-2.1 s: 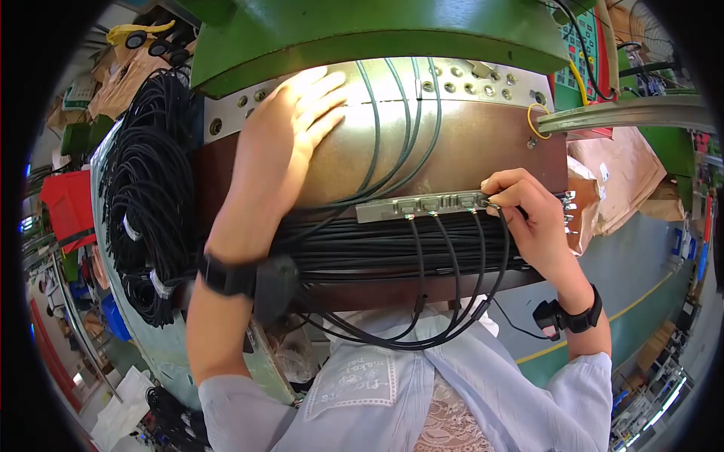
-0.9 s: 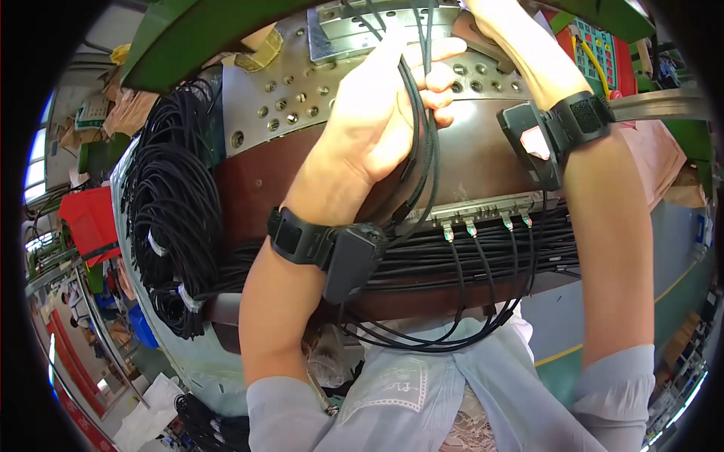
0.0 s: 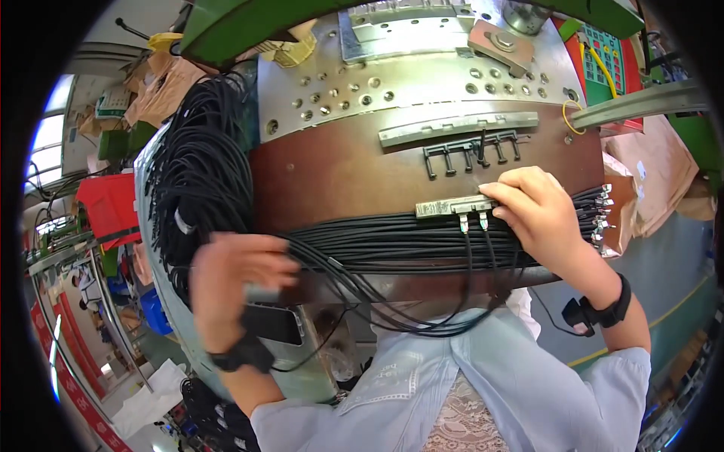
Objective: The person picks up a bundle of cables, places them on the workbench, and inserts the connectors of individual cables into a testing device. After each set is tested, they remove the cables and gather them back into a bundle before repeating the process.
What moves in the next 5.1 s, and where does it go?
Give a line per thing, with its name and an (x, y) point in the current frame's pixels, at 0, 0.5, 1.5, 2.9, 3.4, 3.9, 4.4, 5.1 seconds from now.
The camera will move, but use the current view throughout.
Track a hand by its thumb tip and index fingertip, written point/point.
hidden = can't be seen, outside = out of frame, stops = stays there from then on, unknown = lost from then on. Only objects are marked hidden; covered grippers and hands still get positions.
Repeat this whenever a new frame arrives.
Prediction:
slotted metal fixture bar: (458, 125) (458, 125) (458, 125) (458, 125) (458, 125) (443, 107) (525, 136) (502, 175)
bunch of four black cables: (475, 299) (422, 117) (457, 139) stops
bunch of four black cables: hidden hidden hidden hidden hidden (402, 179) (566, 212) (474, 250)
black comb-shaped plastic runner: (472, 150) (472, 150) (472, 150) (472, 150) (648, 175) hidden hidden hidden
left hand: (230, 234)/(276, 245) (399, 12)/(433, 27) (346, 72)/(330, 12) (451, 353)/(472, 295) (321, 256)/(315, 223) (282, 221)/(281, 212) (587, 216)/(566, 215) (471, 225)/(499, 230)
right hand: (503, 209)/(493, 186) outside/(476, 24) (478, 46)/(478, 6) (546, 233)/(538, 195) (670, 178)/(670, 157) (485, 115)/(475, 96) (526, 307)/(518, 297) (508, 175)/(506, 161)

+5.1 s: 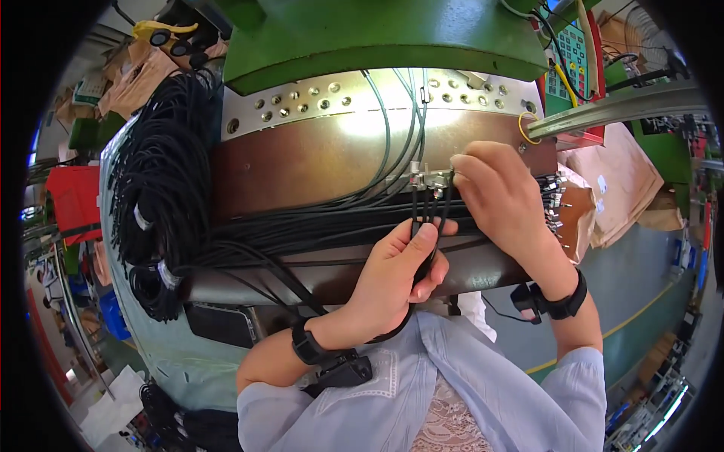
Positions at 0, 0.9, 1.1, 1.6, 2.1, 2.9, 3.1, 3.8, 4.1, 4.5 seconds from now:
slotted metal fixture bar: (455, 179) (465, 178) (464, 177) (466, 175) (458, 172) (469, 177) (477, 177) (439, 195) stops
bunch of four black cables: (402, 147) (402, 147) (402, 147) (402, 147) (402, 147) (402, 147) (402, 147) (378, 138) (394, 135) (396, 122)
bunch of four black cables: (424, 249) (424, 263) (424, 263) (422, 268) (455, 258) (475, 242) (475, 268) (452, 288) stops
left hand: (423, 226)/(451, 232) (421, 230)/(453, 250) (424, 228)/(456, 249) (421, 211)/(455, 233) (464, 225)/(486, 257) (498, 270)/(481, 281) (410, 162)/(426, 167) (385, 97)/(421, 128) (403, 73)/(433, 99) (401, 61)/(434, 86)
right hand: (462, 180)/(460, 166) (449, 189)/(450, 182) (448, 190)/(448, 181) (475, 188)/(472, 179) (483, 178)/(476, 171) (519, 173)/(520, 166) (507, 184)/(513, 178) (502, 77)/(493, 67) (482, 67)/(479, 65) (432, 9)/(432, 14)

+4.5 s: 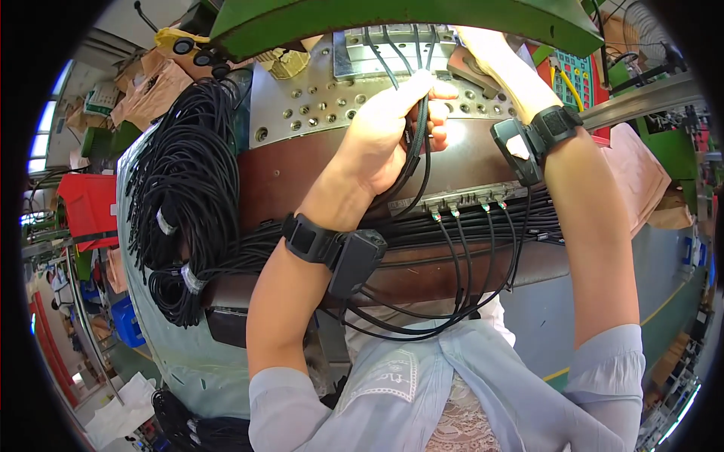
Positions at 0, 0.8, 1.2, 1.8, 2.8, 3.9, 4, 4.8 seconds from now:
slotted metal fixture bar: hidden (382, 120) (419, 129) (427, 135) stops
bunch of four black cables: (419, 130) (215, 268) (158, 254) hidden hidden hidden hidden hidden
bunch of four black cables: (475, 288) (475, 288) (475, 288) (401, 125) (419, 126) (413, 136) stops
black comb-shaped plastic runner: hidden (406, 128) (428, 138) (434, 140) stops
left hand: (423, 72)/(453, 96) (164, 205)/(171, 253) (117, 205)/(139, 213) (395, 37)/(415, 55) (383, 55)/(373, 43) (319, 315)/(315, 307) (316, 315)/(315, 310) (451, 351)/(466, 289)
right hand: (443, 21)/(442, 26) (439, 118)/(436, 119) (467, 146)/(457, 122) (464, 49)/(468, 68) (438, 52)/(442, 43) (525, 290)/(531, 275) (523, 287)/(528, 274) (514, 255)/(498, 228)

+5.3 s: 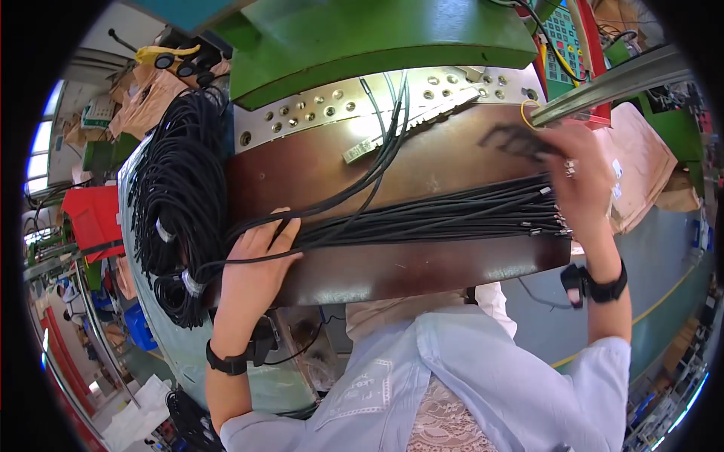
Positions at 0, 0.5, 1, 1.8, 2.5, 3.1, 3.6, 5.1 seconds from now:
slotted metal fixture bar: (412, 124) (412, 124) (412, 124) (451, 169) (448, 167) (454, 171) (463, 170) (463, 172)
bunch of four black cables: hidden (400, 208) (545, 200) (443, 232) (432, 244) (438, 253) (464, 244) (471, 243)
left hand: (301, 260)/(296, 216) (257, 242)/(259, 228) (564, 221)/(546, 233) (443, 215)/(470, 218) (428, 218)/(465, 234) (422, 207)/(464, 222) (460, 226)/(488, 258) (472, 221)/(501, 258)
right hand: (553, 154)/(552, 129) (516, 259)/(512, 244) (522, 256)/(521, 236) (466, 177)/(463, 166) (455, 181)/(451, 171) (467, 178)/(455, 163) (481, 171)/(484, 163) (476, 177)/(487, 171)

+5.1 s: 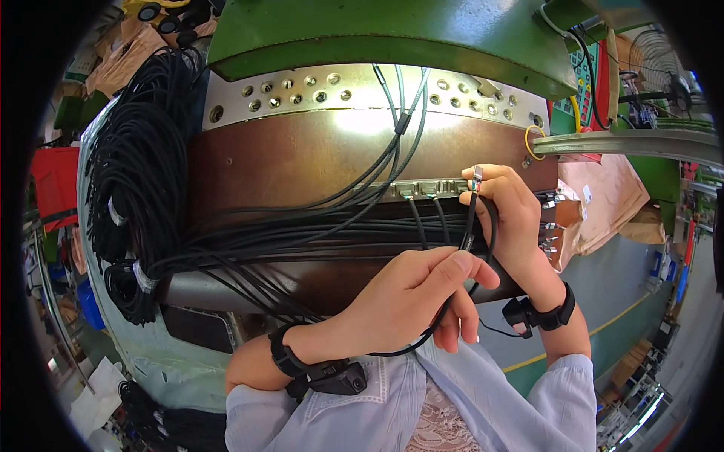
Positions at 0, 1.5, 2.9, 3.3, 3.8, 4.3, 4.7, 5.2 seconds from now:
slotted metal fixture bar: (455, 189) (438, 186) (394, 129) hidden hidden hidden hidden hidden
bunch of four black cables: (402, 141) (409, 102) hidden hidden hidden hidden hidden hidden
bunch of four black cables: (452, 266) (457, 275) (433, 251) (358, 109) (401, 108) (402, 131) stops
left hand: (464, 250)/(484, 287) (405, 47)/(442, 79) (442, 242)/(454, 257) (379, 2)/(401, 13) (368, 23)/(376, 16) (331, 37)/outside (288, 319)/(289, 311) (281, 293)/(281, 284)
right hand: (465, 195)/(478, 191) (492, 85)/(486, 73) (448, 130)/(431, 100) (489, 19)/(473, 37) (429, 40)/(428, 17) (447, 43)/(463, 17) (542, 271)/(555, 257) (498, 272)/(498, 266)

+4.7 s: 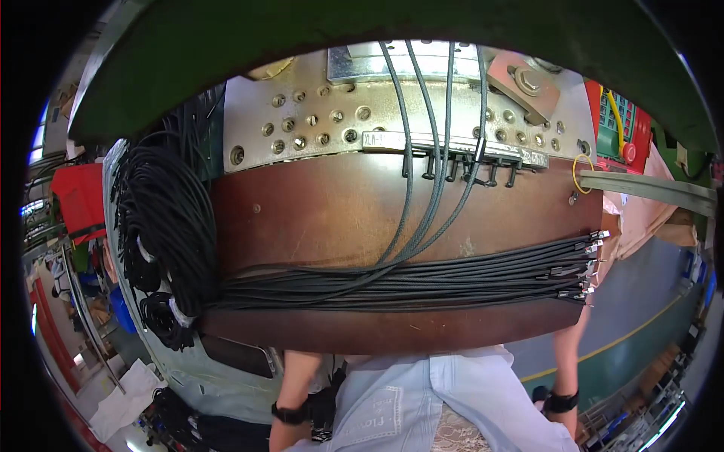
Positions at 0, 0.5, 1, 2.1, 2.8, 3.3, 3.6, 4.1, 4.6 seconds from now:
slotted metal fixture bar: (456, 146) (456, 146) (456, 146) (456, 146) (456, 146) (467, 234) (474, 236) (477, 235) (478, 232)
bunch of four black cables: hidden hidden hidden (463, 266) (447, 284) (444, 288) (407, 311) (433, 312) (422, 324)
left hand: (329, 340)/(330, 332) (322, 316)/(321, 306) (396, 392)/(409, 352) (422, 303)/(391, 286) (462, 288)/(480, 292) (450, 279)/(473, 280) (406, 294)/(438, 295) (427, 295)/(463, 306) (403, 304)/(444, 305)
right hand: (579, 295)/(592, 280) (535, 292)/(536, 286) (524, 358)/(517, 346) (534, 303)/(533, 286) (503, 235)/(490, 215) (499, 230)/(498, 213) (476, 234)/(473, 230) (469, 239)/(463, 231) (484, 234)/(482, 232)

